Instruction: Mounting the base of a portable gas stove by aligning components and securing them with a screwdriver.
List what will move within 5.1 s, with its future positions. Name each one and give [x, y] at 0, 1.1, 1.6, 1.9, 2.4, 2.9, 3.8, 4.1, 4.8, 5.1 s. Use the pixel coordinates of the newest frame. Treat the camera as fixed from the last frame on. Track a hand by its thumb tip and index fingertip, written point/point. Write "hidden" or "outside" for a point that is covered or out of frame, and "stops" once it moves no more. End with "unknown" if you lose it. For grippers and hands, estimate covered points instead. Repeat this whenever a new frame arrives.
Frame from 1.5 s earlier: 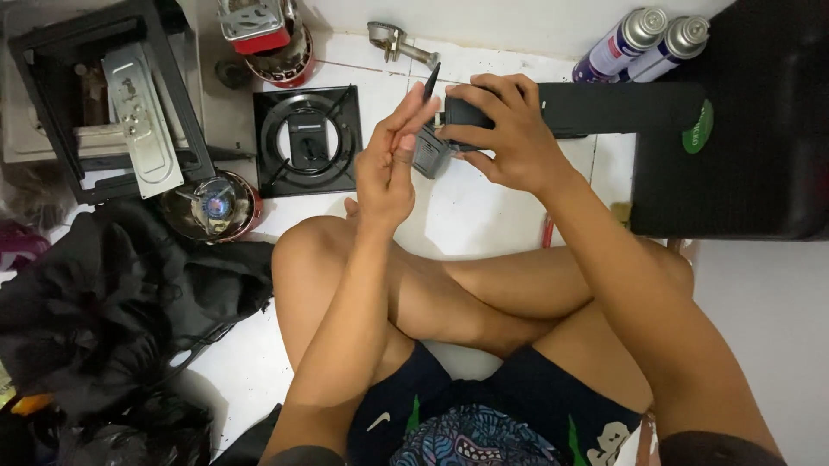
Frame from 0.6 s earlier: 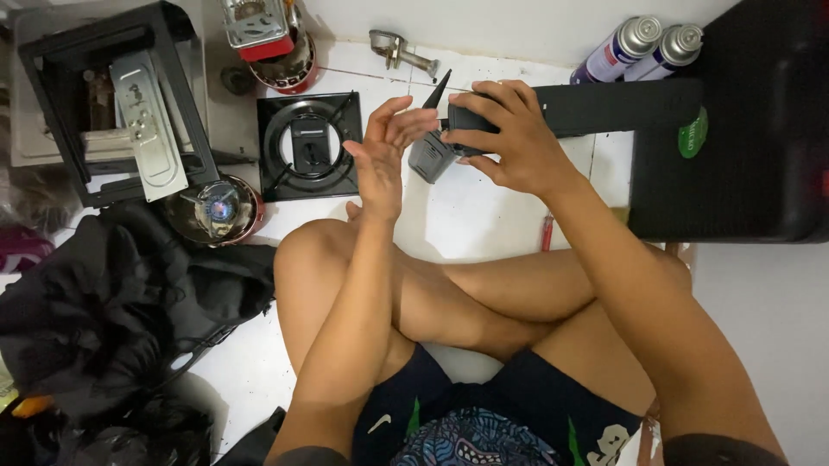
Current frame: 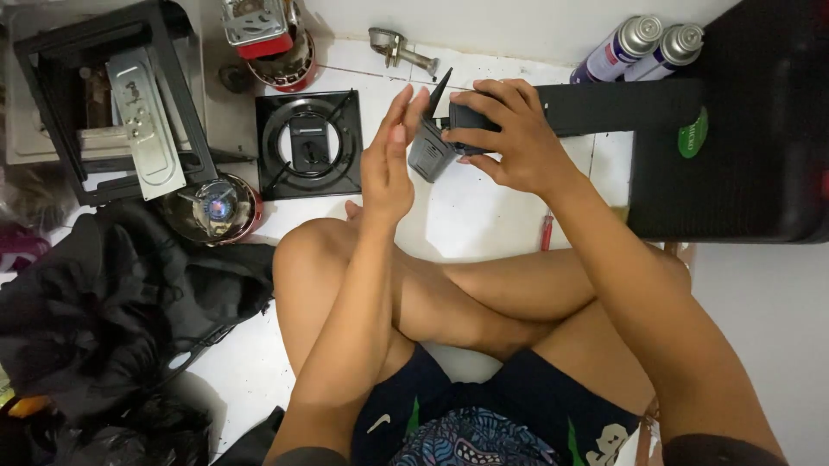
left hand: [397, 130]/[408, 92] [379, 131]/[400, 162] [350, 150]/[418, 119] [357, 155]/[423, 105] [387, 128]/[425, 115] [384, 126]/[399, 167] [408, 134]/[422, 109] [395, 121]/[410, 97] [443, 168]/[422, 103] [445, 168]/[414, 101]

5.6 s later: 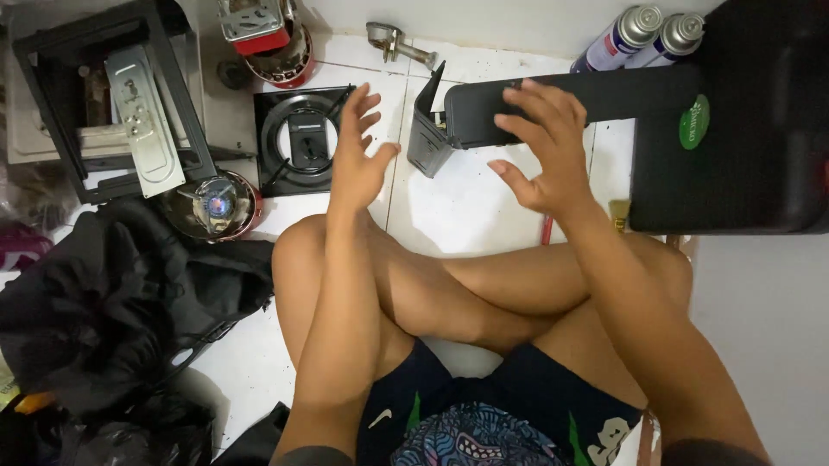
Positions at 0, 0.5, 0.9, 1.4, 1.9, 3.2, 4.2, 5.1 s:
left hand: [394, 155]/[366, 88] [320, 129]/[334, 141] [331, 106]/[326, 119] [366, 152]/[386, 120] [364, 138]/[365, 80] [407, 127]/[417, 87] [383, 108]/[394, 98] [328, 113]/[345, 114]
right hand: [485, 160]/[495, 121] [555, 210]/[557, 200] [545, 213]/[547, 209] stops

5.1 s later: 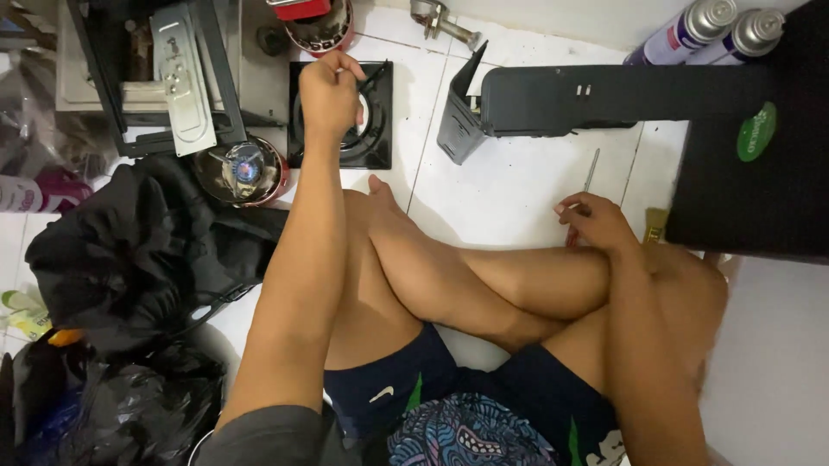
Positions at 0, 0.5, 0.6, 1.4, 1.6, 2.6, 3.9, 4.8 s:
small screw: hidden hidden hidden hidden hidden hidden [538, 204] [522, 193]
left hand: [344, 79]/[360, 82] [308, 65]/[320, 61] [299, 63]/[308, 52] [303, 68]/[311, 61] [305, 65]/[316, 60] [524, 195]/[523, 135] [527, 206]/[537, 212] [504, 197]/[511, 191]
right hand: [559, 211]/[561, 210] [543, 221]/[549, 212] [501, 227]/[500, 214] [371, 121]/[378, 132] [374, 118]/[378, 126] [559, 218]/[554, 220] [546, 208]/[542, 203] [577, 206]/[582, 217]

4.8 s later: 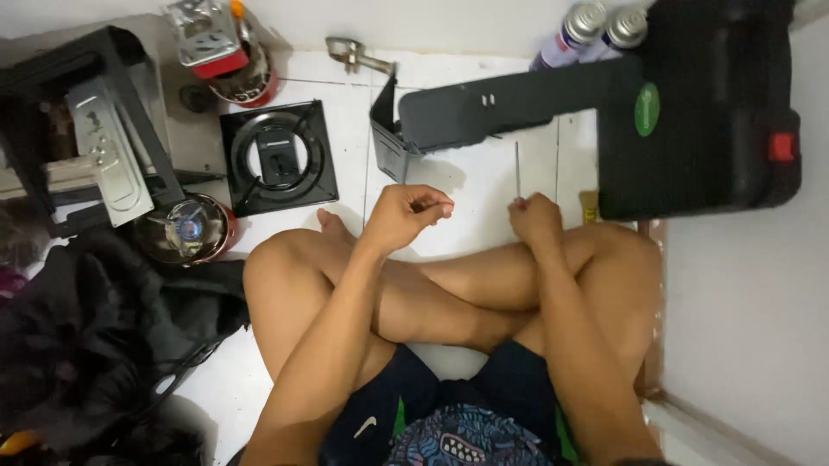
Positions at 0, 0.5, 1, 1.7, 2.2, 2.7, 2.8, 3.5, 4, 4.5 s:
red-handled screwdriver: [518, 192] [521, 253] [515, 251] [519, 249] [518, 249] [532, 243] [535, 239] [538, 189] [509, 155] [496, 152]
small screw: [458, 206] [447, 202] [443, 198] [445, 199] [445, 200] [444, 206] [447, 207] [436, 176] [417, 149] hidden
left hand: [444, 213]/[448, 206] [440, 205]/[446, 202] [435, 201]/[442, 198] [438, 201]/[444, 198] [438, 202]/[444, 199] [436, 209]/[443, 206] [438, 208]/[445, 205] [412, 191]/[416, 175] [405, 161]/[394, 131] [402, 159]/[401, 149]
right hand: [516, 204]/[523, 214] [543, 280]/[543, 266] [540, 274]/[539, 265] [542, 276]/[542, 264] [545, 273]/[544, 260] [546, 266]/[572, 251] [541, 252]/[571, 234] [576, 194]/[581, 175] [534, 153]/[547, 139] [521, 150]/[528, 138]

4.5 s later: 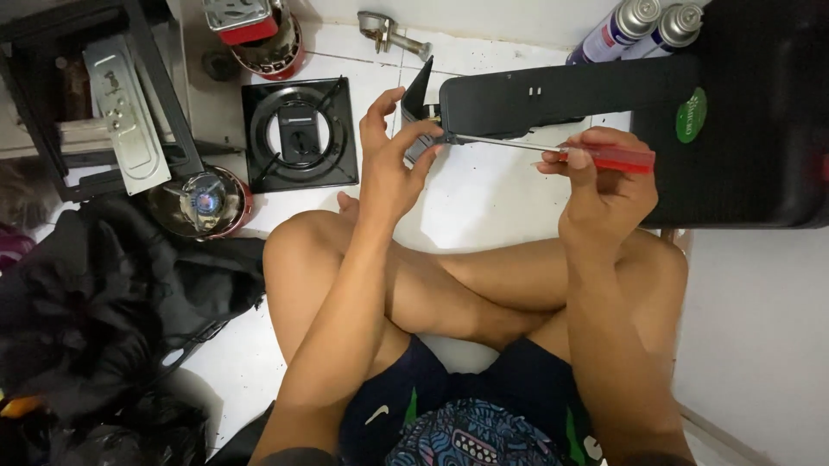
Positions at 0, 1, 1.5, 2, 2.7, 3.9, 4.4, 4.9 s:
red-handled screwdriver: [557, 150] [542, 149] [523, 159] stops
angled black stove end panel: [417, 114] [419, 115] [420, 116] [420, 116] [422, 130] [422, 122] stops
left hand: [439, 147]/[441, 136] [441, 150]/[443, 136] [443, 151]/[443, 136] [442, 149]/[444, 136] [445, 155]/[436, 125] [442, 151]/[415, 82] stops
right hand: [581, 150]/[588, 137] [550, 149]/[562, 133] [520, 162]/[540, 144] [516, 171]/[536, 153] [501, 164]/[526, 145] stops

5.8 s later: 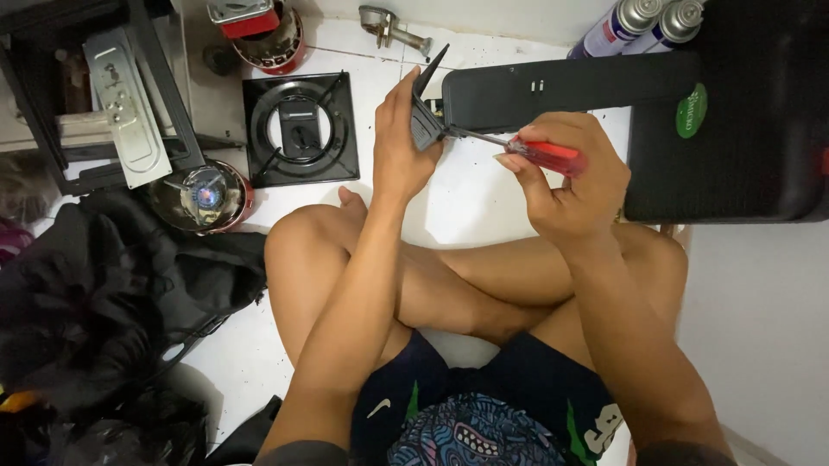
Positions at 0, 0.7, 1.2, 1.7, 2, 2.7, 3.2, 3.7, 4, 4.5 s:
right hand: [500, 152]/[526, 137] [512, 154]/[536, 135] [512, 154]/[539, 135] [512, 156]/[539, 135] [512, 155]/[538, 135] [512, 153]/[540, 134] [514, 151]/[545, 132] [509, 148]/[536, 131] stops

